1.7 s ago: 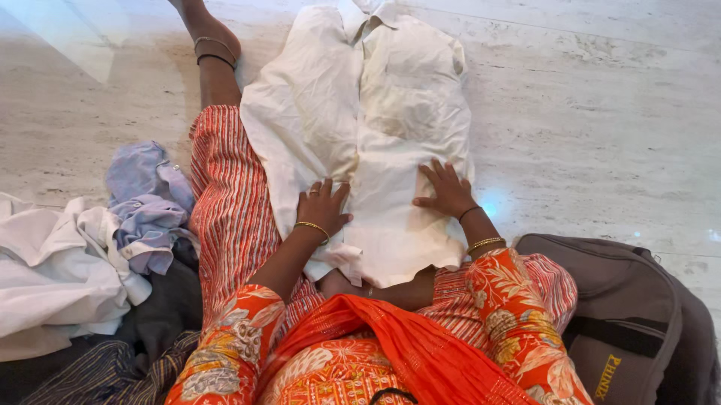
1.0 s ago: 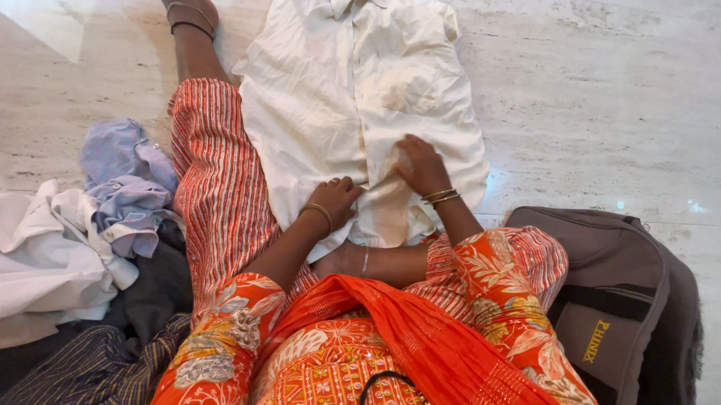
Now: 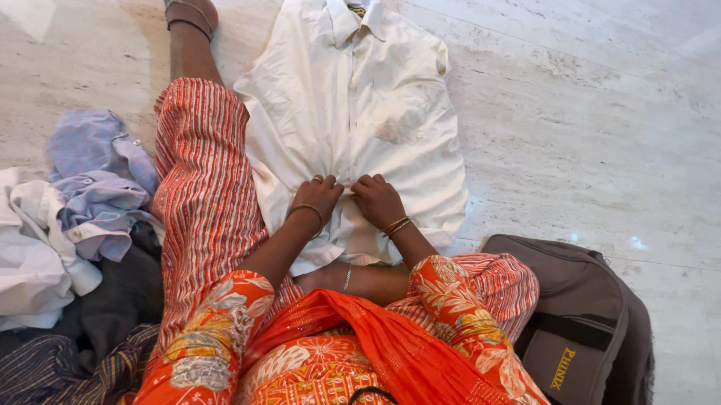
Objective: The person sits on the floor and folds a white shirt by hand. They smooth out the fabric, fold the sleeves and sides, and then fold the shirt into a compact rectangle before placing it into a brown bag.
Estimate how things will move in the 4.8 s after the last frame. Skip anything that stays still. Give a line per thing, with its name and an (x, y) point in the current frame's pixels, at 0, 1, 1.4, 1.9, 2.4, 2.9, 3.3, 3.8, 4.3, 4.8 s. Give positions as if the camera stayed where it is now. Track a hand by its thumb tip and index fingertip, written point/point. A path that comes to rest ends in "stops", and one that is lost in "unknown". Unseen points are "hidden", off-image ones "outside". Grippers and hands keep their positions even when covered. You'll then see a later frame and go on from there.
white collared shirt: (354, 133) (364, 153) (363, 150) (359, 150) (365, 154) (361, 156) (359, 151) stops
left hand: (328, 204)/(336, 193) (352, 190)/(350, 184) (349, 200)/(355, 191) (362, 200)/(363, 194) (365, 212)/(365, 205) (373, 203)/(376, 196) (376, 197)/(374, 185) (371, 188)/(371, 175) (374, 187)/(372, 180) (375, 192)/(372, 190)
right hand: (353, 201)/(358, 194) (362, 192)/(375, 184) (374, 198)/(379, 197) (376, 197)/(377, 193) (367, 213)/(374, 213) (381, 196)/(387, 197) (378, 197)/(388, 195) (379, 190)/(382, 188) (395, 182)/(386, 185) (378, 190)/(378, 188)

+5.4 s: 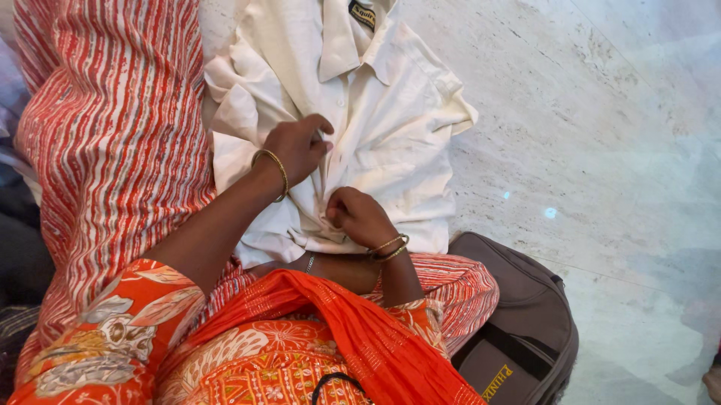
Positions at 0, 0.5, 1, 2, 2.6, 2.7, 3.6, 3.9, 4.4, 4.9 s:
left hand: (327, 147)/(325, 133) (322, 163)/(321, 156) (318, 170)/(324, 158) (326, 167)/(330, 158) (335, 167)/(331, 155) stops
right hand: (335, 213)/(334, 211) (327, 177)/(347, 150) (330, 177)/(339, 167) (339, 176)/(347, 169) (340, 161)/(348, 156) (340, 161)/(347, 155) (338, 167)/(339, 163) (350, 159)/(355, 159) (340, 170)/(341, 164) (344, 164)/(351, 161)

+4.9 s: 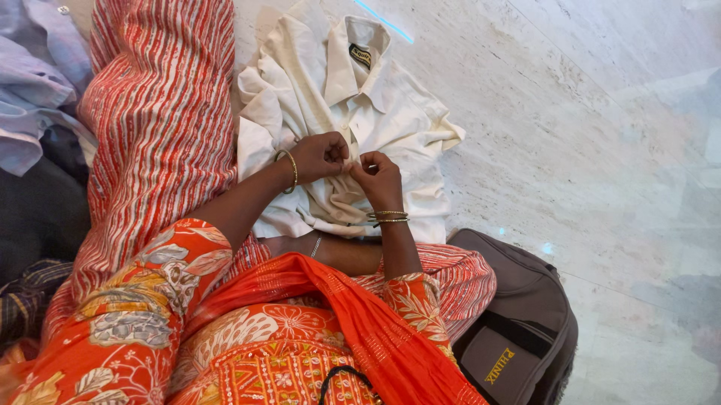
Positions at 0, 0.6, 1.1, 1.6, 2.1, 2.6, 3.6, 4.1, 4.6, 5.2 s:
white collared shirt: (347, 130) (348, 130) (347, 130) (346, 130) (348, 133) (350, 154) (345, 147) stops
left hand: (344, 168)/(342, 159) (346, 170)/(344, 154) (340, 168)/(341, 155) (343, 166)/(342, 153) (338, 171)/(339, 162) (340, 157)/(345, 154) (332, 164)/(339, 158) (343, 162)/(343, 157) (347, 160)/(346, 144) (344, 160)/(346, 154)
right hand: (352, 166)/(358, 164) (349, 166)/(352, 166) (355, 171)/(351, 166) (343, 165)/(351, 166) (344, 177)/(346, 174) (337, 210)/(334, 206) (346, 174)/(356, 167) (356, 159)/(363, 158) (351, 160)/(353, 156) (358, 163)/(352, 162)

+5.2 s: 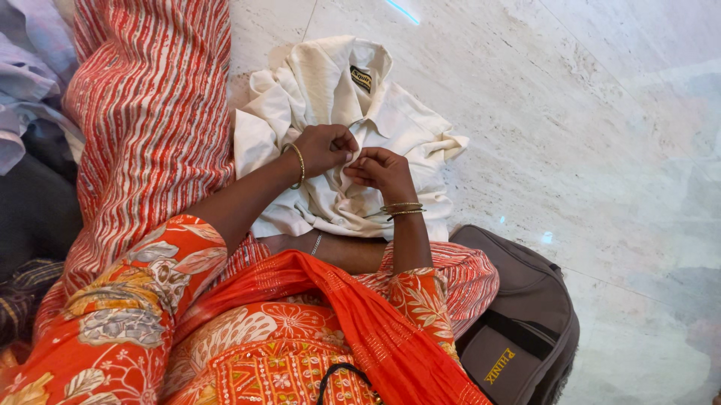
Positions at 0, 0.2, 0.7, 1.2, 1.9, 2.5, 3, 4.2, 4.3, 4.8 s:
white collared shirt: (351, 137) (351, 138) (352, 138) (348, 154) (338, 157) (366, 151) (405, 58) (373, 52) (372, 55) (365, 62)
left hand: (350, 155)/(351, 150) (349, 156)/(351, 150) (352, 152)/(348, 143) (359, 143)/(357, 124) (328, 156)/(313, 107) (399, 132)/(407, 83) unknown
right hand: (363, 159)/(357, 158) (357, 162)/(356, 157) (358, 154)/(358, 150) (315, 208)/(313, 204) (351, 175)/(390, 136) (406, 149)/(434, 132) (325, 176)/(331, 150) (410, 139)/(407, 134) (400, 146)/(406, 138) (483, 170)/(485, 164)

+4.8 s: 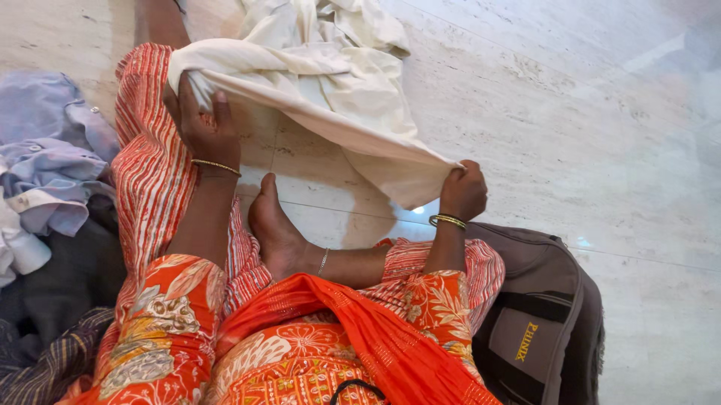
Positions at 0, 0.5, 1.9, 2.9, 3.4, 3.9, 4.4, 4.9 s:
white collared shirt: (327, 99) (295, 108) (288, 84) (255, 40) (333, 36) (346, 74) (345, 79) (340, 81)
left hand: (221, 93)/(182, 71) (189, 85)/(115, 79) (164, 69)/(80, 49) (192, 64)/(121, 24) (190, 70)/(171, 36) (258, 141)/(246, 139) (261, 74)/(251, 50) (227, 1)/(224, 5)
right hand: (461, 166)/(463, 161) (404, 187)/(401, 185) (395, 85)/(396, 88) (255, 106)/(256, 98) (519, 128)/(527, 128) (474, 179)/(474, 178) (410, 169)/(419, 156) (407, 169)/(416, 158)

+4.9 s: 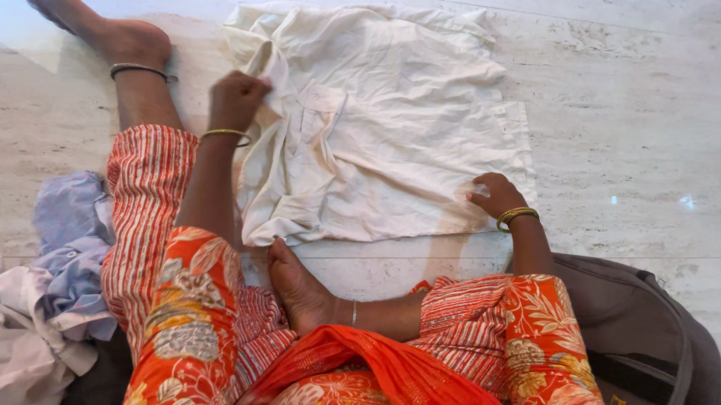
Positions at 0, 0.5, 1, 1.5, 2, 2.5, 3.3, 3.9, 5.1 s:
white collared shirt: (377, 126) (364, 128) (372, 150) (370, 156) (354, 147) (344, 134) (328, 137) (335, 143) (347, 134)
left hand: (257, 89)/(255, 92) (304, 164)/(290, 141) (332, 210)/(333, 192) (298, 217)/(291, 205) (221, 174)/(213, 167) (246, 190)/(221, 158) (240, 176)/(202, 160) (245, 175)/(212, 159) (244, 175)/(214, 159)
right hand: (469, 197)/(477, 182) (467, 200)/(474, 185) (445, 202)/(458, 165) (373, 319)/(361, 304) (360, 317)/(345, 299) (386, 248)/(387, 228) (464, 116)/(481, 106) (518, 84)/(533, 77) outside

